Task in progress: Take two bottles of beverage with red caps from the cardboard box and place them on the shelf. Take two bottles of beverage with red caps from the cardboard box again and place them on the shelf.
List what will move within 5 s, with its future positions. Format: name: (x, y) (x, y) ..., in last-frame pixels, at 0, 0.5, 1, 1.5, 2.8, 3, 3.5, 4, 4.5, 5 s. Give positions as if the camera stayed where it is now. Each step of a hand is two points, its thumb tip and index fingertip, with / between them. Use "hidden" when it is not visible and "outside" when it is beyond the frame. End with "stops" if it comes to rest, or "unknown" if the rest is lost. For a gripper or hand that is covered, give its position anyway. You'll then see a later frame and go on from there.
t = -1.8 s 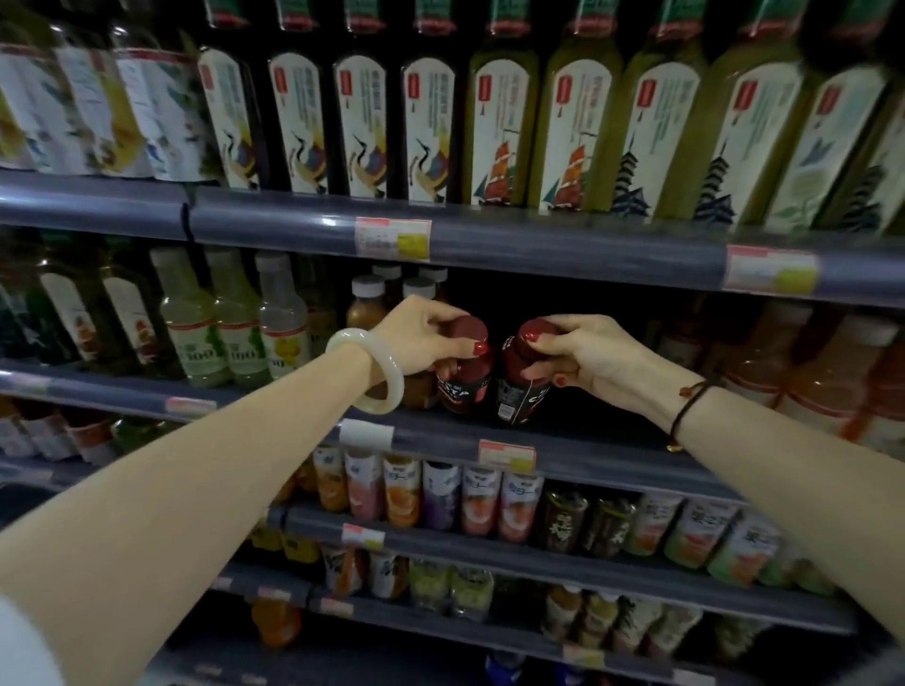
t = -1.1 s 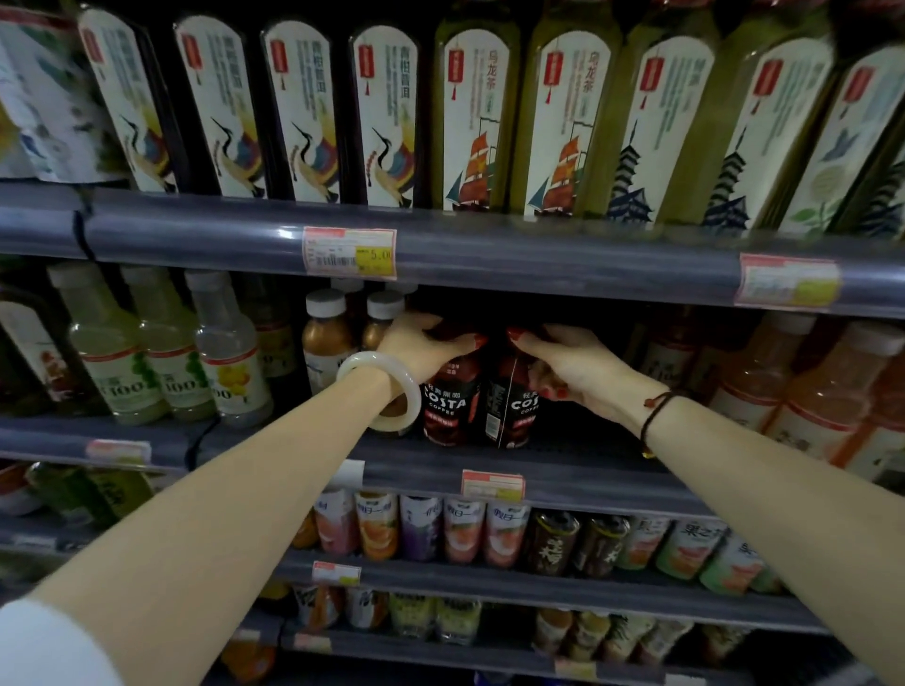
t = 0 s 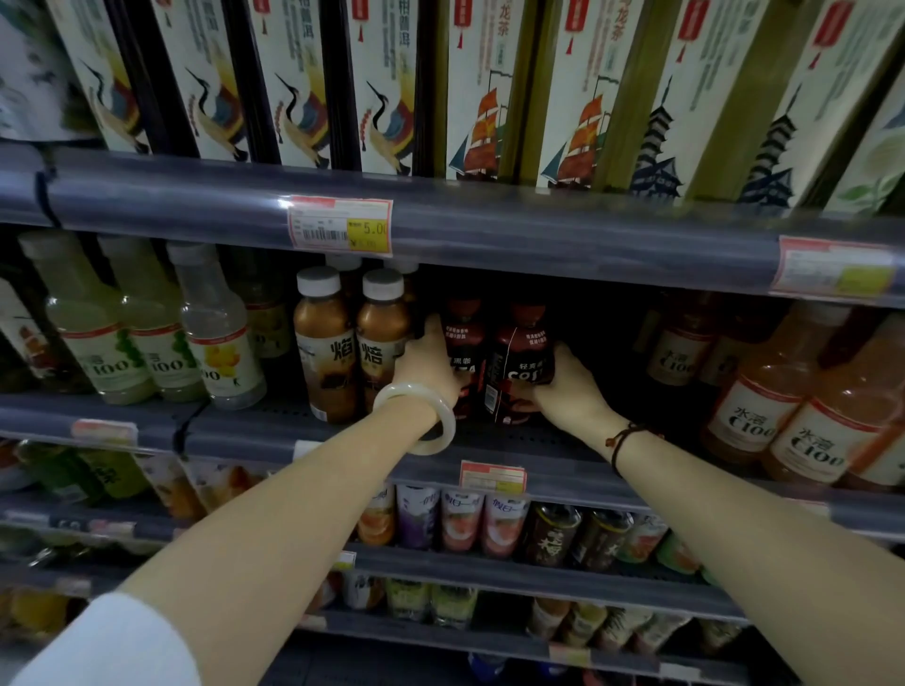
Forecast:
left hand: (462, 371)/(437, 319) (466, 356)/(441, 310) (470, 383)/(460, 372) (349, 480)/(343, 483) outside outside outside outside outside outside
right hand: (505, 380)/(528, 348) (505, 364)/(526, 335) (515, 387)/(520, 383) (391, 454)/(397, 460) outside outside outside outside outside outside

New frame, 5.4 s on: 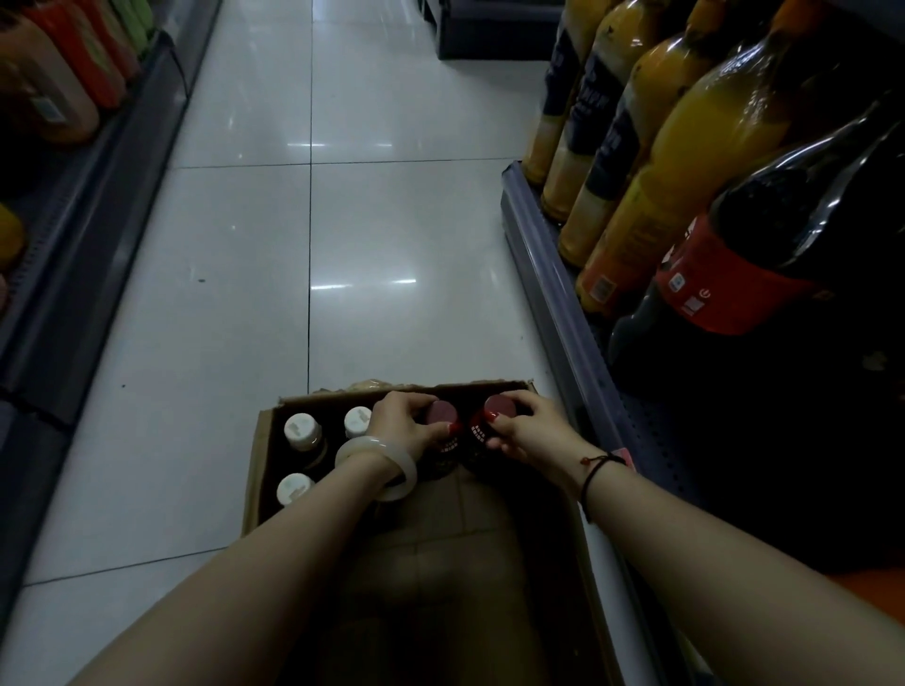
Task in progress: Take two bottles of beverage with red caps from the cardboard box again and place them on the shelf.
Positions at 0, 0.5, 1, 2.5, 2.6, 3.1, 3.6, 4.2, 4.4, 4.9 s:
red-capped Costa coffee bottle: (491, 429) (511, 422) outside hidden hidden hidden hidden hidden hidden hidden
right hand: (491, 421)/(490, 397) (516, 416)/(513, 388) outside unknown

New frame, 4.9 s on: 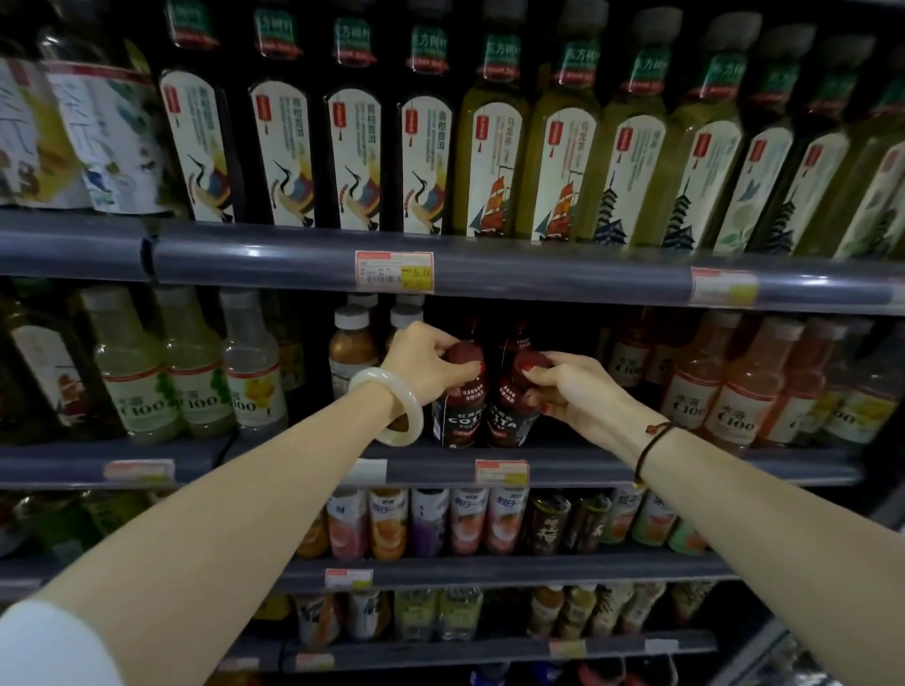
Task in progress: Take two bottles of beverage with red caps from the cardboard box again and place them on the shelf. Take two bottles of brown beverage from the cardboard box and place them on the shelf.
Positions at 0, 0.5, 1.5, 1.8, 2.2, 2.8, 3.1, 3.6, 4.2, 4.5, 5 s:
left hand: (474, 364)/(469, 364) (479, 383)/(460, 325) (475, 389)/(454, 345) (478, 391)/(458, 340) (458, 448)/(445, 441) (213, 625)/(199, 631) outside outside outside outside outside
right hand: (524, 374)/(512, 360) (507, 393)/(519, 355) (500, 404)/(525, 387) (504, 407)/(522, 397) (492, 440)/(501, 446) (289, 578)/(301, 570) outside outside outside outside outside

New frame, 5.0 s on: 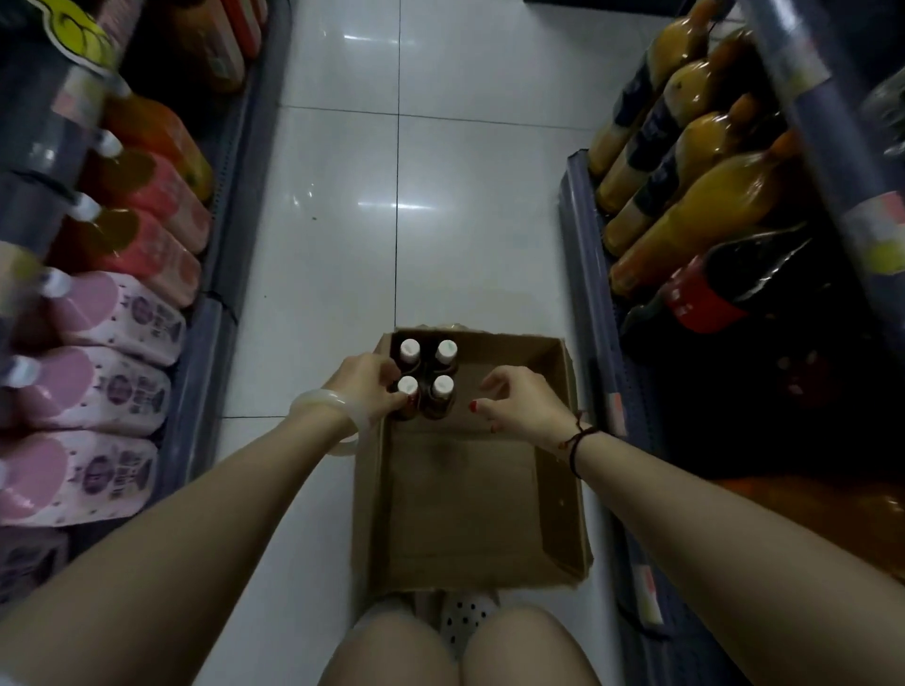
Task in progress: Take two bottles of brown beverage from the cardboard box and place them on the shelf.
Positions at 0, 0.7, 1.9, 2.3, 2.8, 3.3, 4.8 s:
white-capped brown beverage bottle: (406, 396) (408, 397) (417, 375) (420, 209) hidden hidden hidden
white-capped brown beverage bottle: (440, 396) (440, 396) (469, 376) (534, 202) hidden hidden hidden
left hand: (407, 393)/(398, 387) (416, 389)/(411, 365) (431, 355)/(433, 347) (463, 142)/(451, 146) unknown
right hand: (467, 402)/(478, 384) (438, 389)/(441, 375) (469, 363)/(464, 349) (548, 152)/(520, 148) unknown

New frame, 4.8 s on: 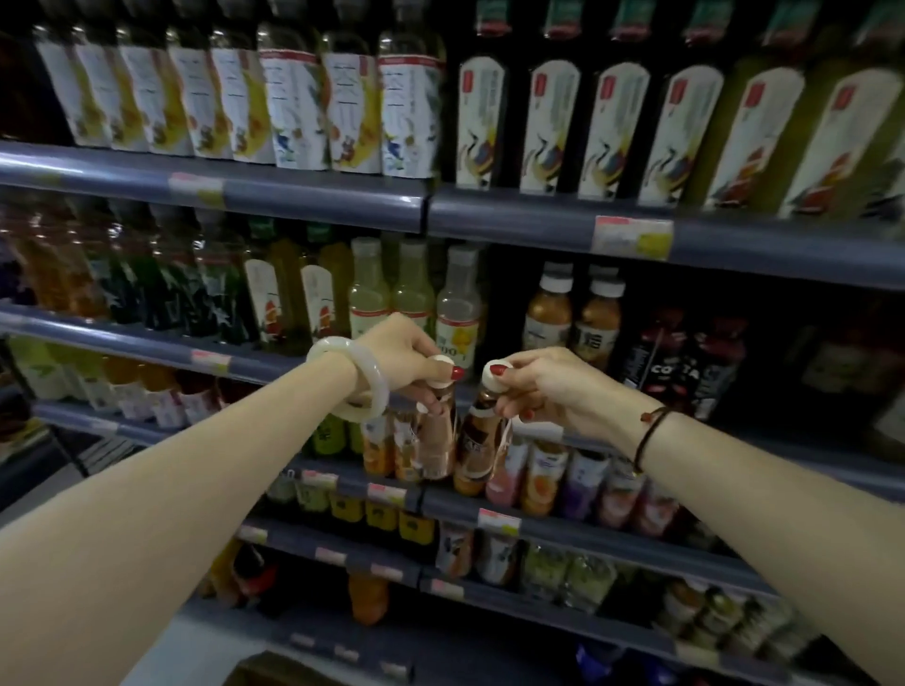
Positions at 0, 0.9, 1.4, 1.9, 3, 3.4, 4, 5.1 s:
white-capped brown beverage bottle: (437, 421) (784, 399) (856, 384) (819, 380) (818, 370) (816, 354) (822, 351) (769, 387)
white-capped brown beverage bottle: (479, 429) (807, 410) (885, 395) (847, 394) (832, 391) (827, 374) (832, 371) hidden
left hand: (452, 371)/(449, 380) (768, 358)/(755, 362) (845, 362)/(836, 357) (822, 345)/(802, 342) (792, 382)/(780, 342) (788, 364)/(772, 329) (801, 382)/(786, 377) (429, 485)/(424, 489)
right hand: (494, 376)/(482, 377) (827, 367)/(813, 363) (904, 363)/(898, 353) (870, 357)/(854, 355) (816, 422)/(826, 392) (810, 398)/(815, 378) (812, 401)/(818, 395) (477, 468)/(481, 473)

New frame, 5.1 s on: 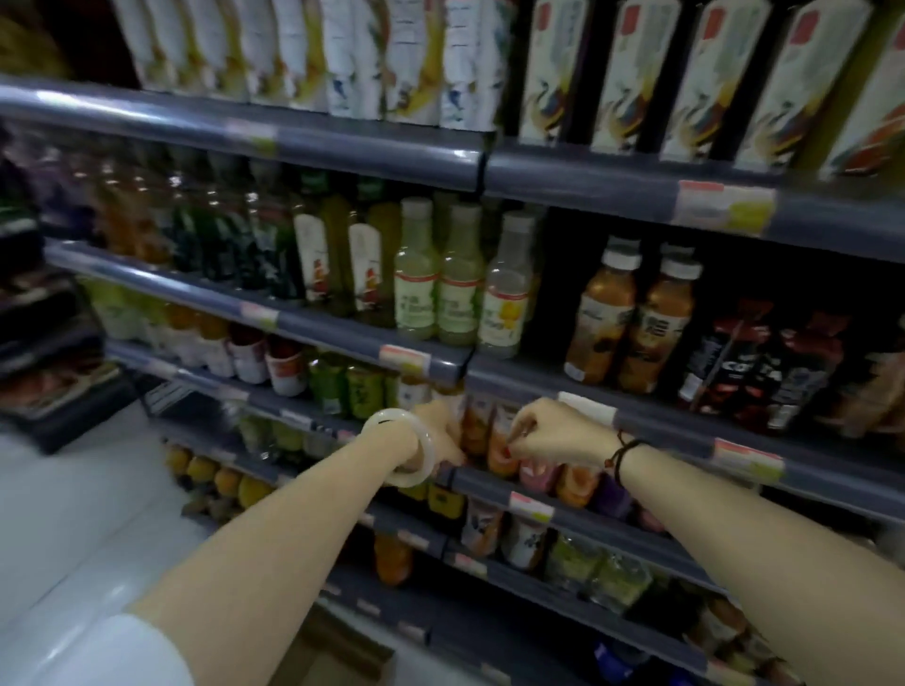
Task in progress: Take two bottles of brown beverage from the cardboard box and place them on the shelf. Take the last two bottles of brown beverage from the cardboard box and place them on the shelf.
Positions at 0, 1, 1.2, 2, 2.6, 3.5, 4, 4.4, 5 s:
white-capped brown beverage bottle: hidden outside outside outside outside outside outside outside (31, 560)
white-capped brown beverage bottle: hidden outside outside outside outside outside outside (180, 664) (96, 534)
left hand: (458, 460)/(452, 463) (117, 646)/(95, 653) (103, 661)/(83, 668) outside outside outside outside (155, 684)/(153, 682) (47, 542)/(30, 562)
right hand: (509, 449)/(513, 455) (172, 580)/(177, 569) (160, 597)/(165, 588) (189, 665)/(194, 655) outside outside outside (172, 661)/(168, 657) (64, 527)/(74, 524)

